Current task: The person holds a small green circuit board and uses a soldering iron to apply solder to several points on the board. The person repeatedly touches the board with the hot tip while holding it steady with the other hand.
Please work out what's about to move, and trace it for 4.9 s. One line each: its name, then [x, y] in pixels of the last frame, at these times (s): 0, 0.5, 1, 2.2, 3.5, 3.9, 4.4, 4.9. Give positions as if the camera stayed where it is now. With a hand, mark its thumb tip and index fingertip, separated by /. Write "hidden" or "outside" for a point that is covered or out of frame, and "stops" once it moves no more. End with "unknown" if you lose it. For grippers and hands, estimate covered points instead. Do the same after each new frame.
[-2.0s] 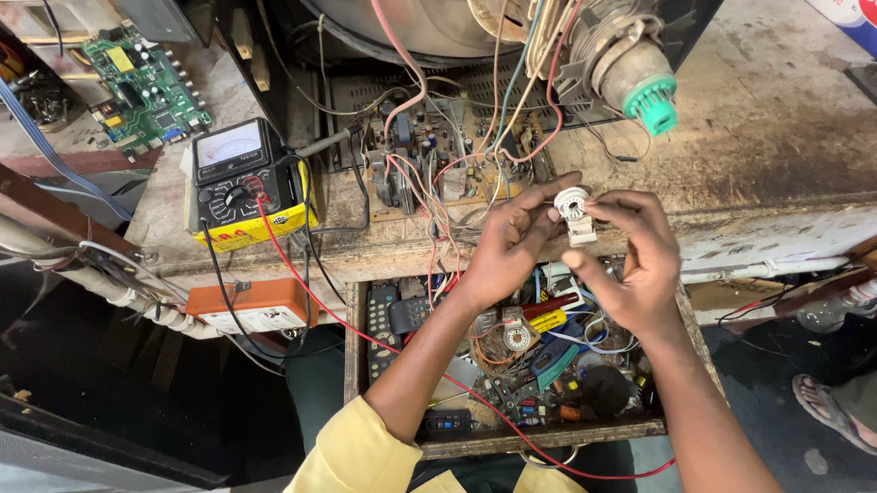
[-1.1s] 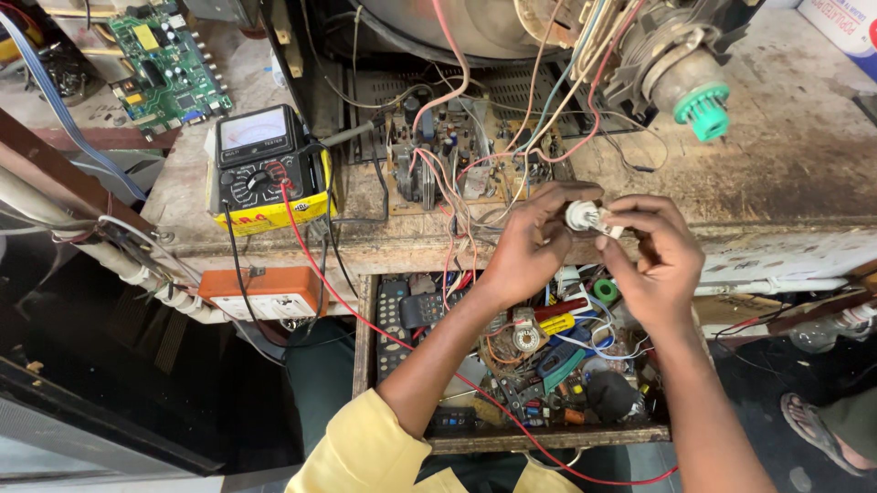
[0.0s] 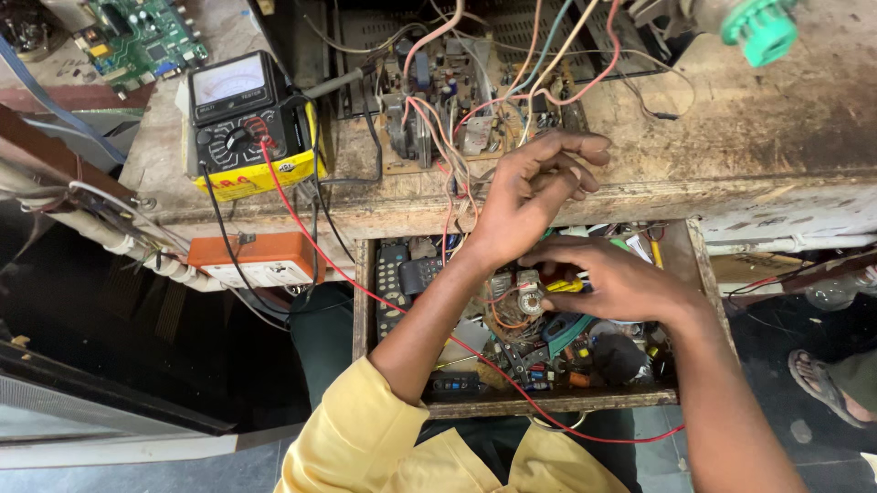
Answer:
small green circuit board: [519, 301] [630, 258] [659, 232] [650, 136] [657, 143] stops
left hand: [565, 179]/[600, 146] [611, 197]/[619, 160] [626, 279]/[650, 222] [611, 123]/[614, 96] [624, 180]/[626, 109] [627, 184]/[622, 117] [618, 186]/[607, 123] [618, 180]/[614, 120]
right hand: [553, 305]/[530, 265] [634, 206]/[626, 200] [672, 184]/[672, 174] [661, 177]/[664, 158] [667, 177]/[669, 164] [679, 177]/[685, 161] [681, 176]/[687, 161] [698, 168]/[699, 156]

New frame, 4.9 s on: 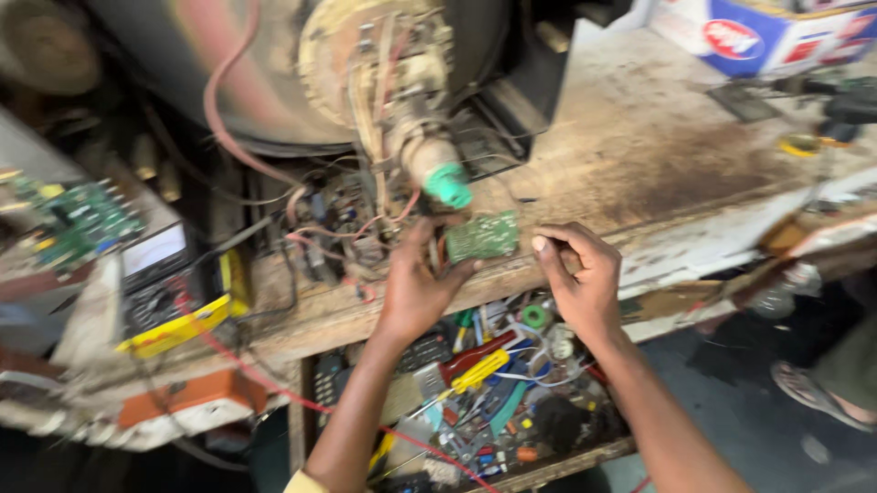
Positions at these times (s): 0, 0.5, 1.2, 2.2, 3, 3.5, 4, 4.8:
small yellow flux tin: [799, 145] [779, 156] [631, 168] [589, 171] stops
black-handled soldering iron: [836, 88] [836, 88] [836, 88] [759, 127] [815, 165] [820, 164] [821, 176] outside
metal soldering iron stand with coil spring: [750, 100] [750, 100] [750, 100] [694, 129] [644, 170] stops
right hand: [539, 239]/[538, 230] [747, 160]/[786, 142] [631, 179]/[645, 165] [758, 118]/[746, 127] [870, 194]/[844, 197] [876, 213]/[866, 218] outside/[861, 217] outside

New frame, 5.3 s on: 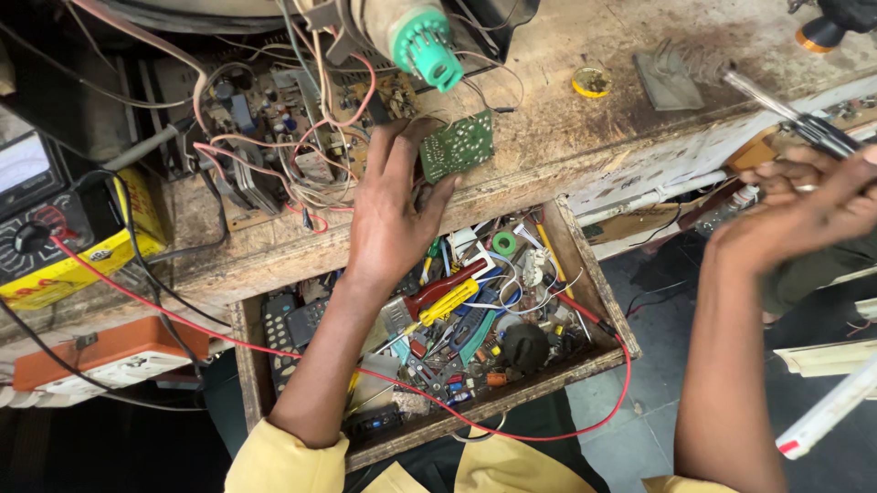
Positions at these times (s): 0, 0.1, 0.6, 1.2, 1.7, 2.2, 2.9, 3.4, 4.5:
small green circuit board: [456, 147] [460, 145] [469, 168] [431, 285] stops
black-handled soldering iron: [798, 119] [821, 139] [668, 212] [554, 414] [492, 439] [543, 454] [562, 438] stops
blue-handled metal file: [471, 319] [471, 319] [471, 319] [471, 319] [471, 319] [468, 328] [629, 331] [601, 398] [586, 385]
left hand: [459, 177]/[431, 120] [460, 180]/[435, 123] [460, 215]/[467, 167] [600, 472]/[607, 455] [538, 472]/[523, 465] outside/[553, 489] [586, 492]/[562, 487] [591, 489]/[570, 485] [579, 483]/[577, 488]
right hand: [860, 171]/[817, 168] [859, 193]/[828, 187] [719, 238]/[700, 241] [610, 445]/[601, 432] [587, 390]/[580, 376] [507, 315]/[479, 306] [682, 350]/[672, 326] [617, 402]/[616, 373] [603, 381]/[600, 356]

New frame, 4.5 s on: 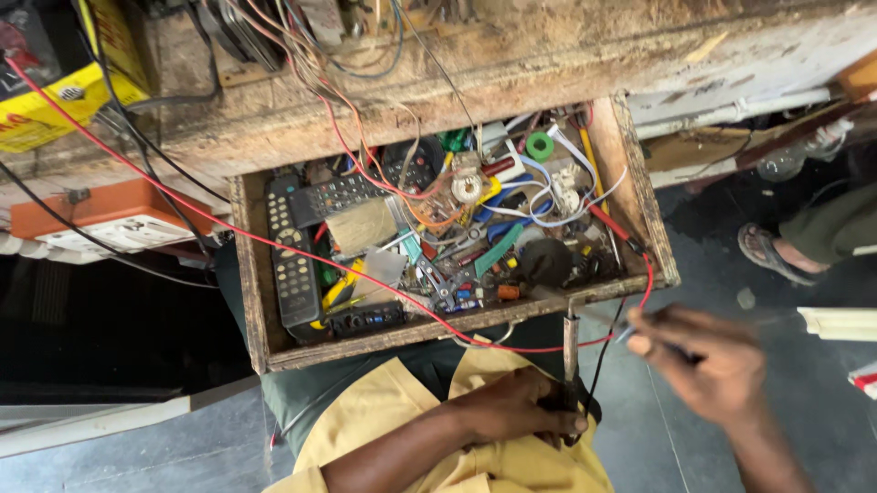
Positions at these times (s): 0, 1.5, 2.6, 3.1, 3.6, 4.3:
black-handled soldering iron: [570, 377] [572, 376] [573, 361] [574, 359] [582, 368] [566, 293]
blue-handled metal file: [628, 331] [623, 325] [622, 324] [632, 312] [655, 253] [590, 227]
left hand: [583, 424]/[576, 427] [576, 425]/[587, 428] [598, 393]/[575, 392] [599, 399]/[574, 392] [602, 418]/[580, 414] [606, 363]/[552, 374]
right hand: [633, 328]/[636, 301] [635, 324]/[635, 295] [632, 330]/[634, 298] [641, 323]/[644, 294] [669, 266]/[678, 242] [627, 273]/[631, 240]

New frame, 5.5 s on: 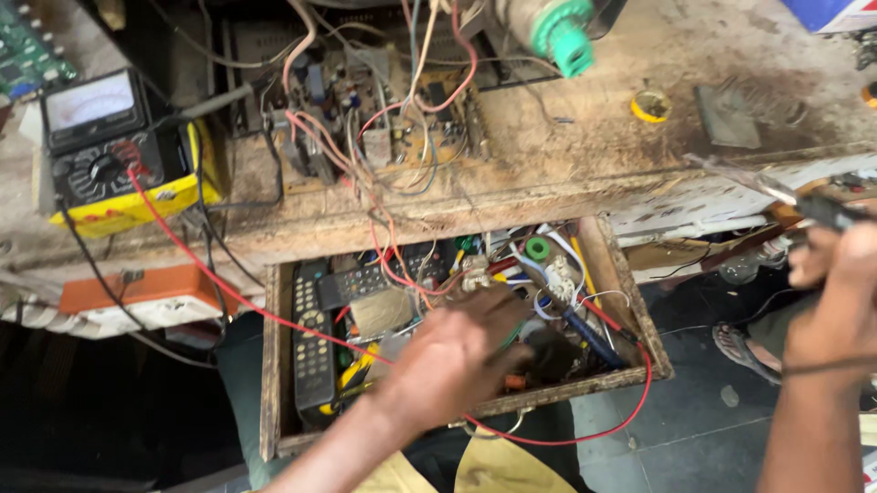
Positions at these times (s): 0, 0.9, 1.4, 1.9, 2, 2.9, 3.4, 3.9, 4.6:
small green circuit board: [469, 281] [473, 288] [480, 261] [563, 124] [564, 127] [564, 141] [561, 141] stops
black-handled soldering iron: [798, 201] [751, 93] [732, 101] [711, 110] [711, 133] [684, 209] [677, 199] [670, 196] [663, 195]
left hand: [528, 359]/[528, 314] [440, 327]/[483, 291] [466, 294]/[482, 257] [548, 132]/[545, 91] [556, 115]/[552, 82] [535, 131]/[539, 113] [538, 138]/[543, 109] [537, 136]/[540, 97] [534, 139]/[528, 90]
right hand: [833, 244]/[824, 232] [803, 85]/[784, 93] unknown

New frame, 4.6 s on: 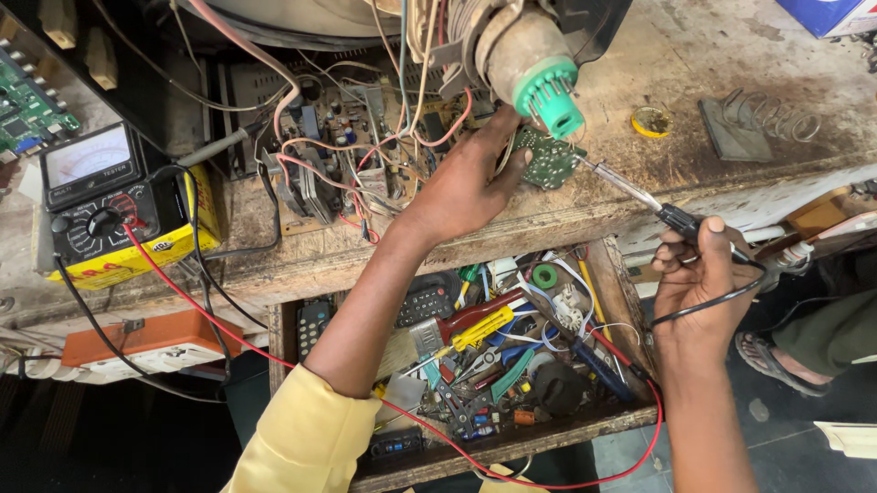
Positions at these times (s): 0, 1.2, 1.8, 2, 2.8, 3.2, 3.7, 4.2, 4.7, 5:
black-handled soldering iron: [660, 210] [664, 214] [662, 213] [663, 215] [668, 216] [669, 218] [672, 213] [655, 217] [647, 218] [644, 220]
left hand: [524, 161]/[516, 111] [527, 167]/[539, 122] [525, 166]/[541, 131] [526, 167]/[540, 130] [519, 182]/[545, 133] [523, 172]/[544, 135] [518, 159]/[518, 117] [515, 154]/[509, 132] [514, 153]/[510, 126] [515, 152]/[511, 118]
right hand: [717, 225]/[706, 228] [715, 232]/[705, 239] [719, 231]/[706, 239] [721, 230]/[704, 239] [735, 226]/[710, 235] [734, 224]/[713, 235] [730, 226]/[714, 229] [711, 242]/[691, 232] [686, 248]/[676, 234] [682, 253]/[675, 237]

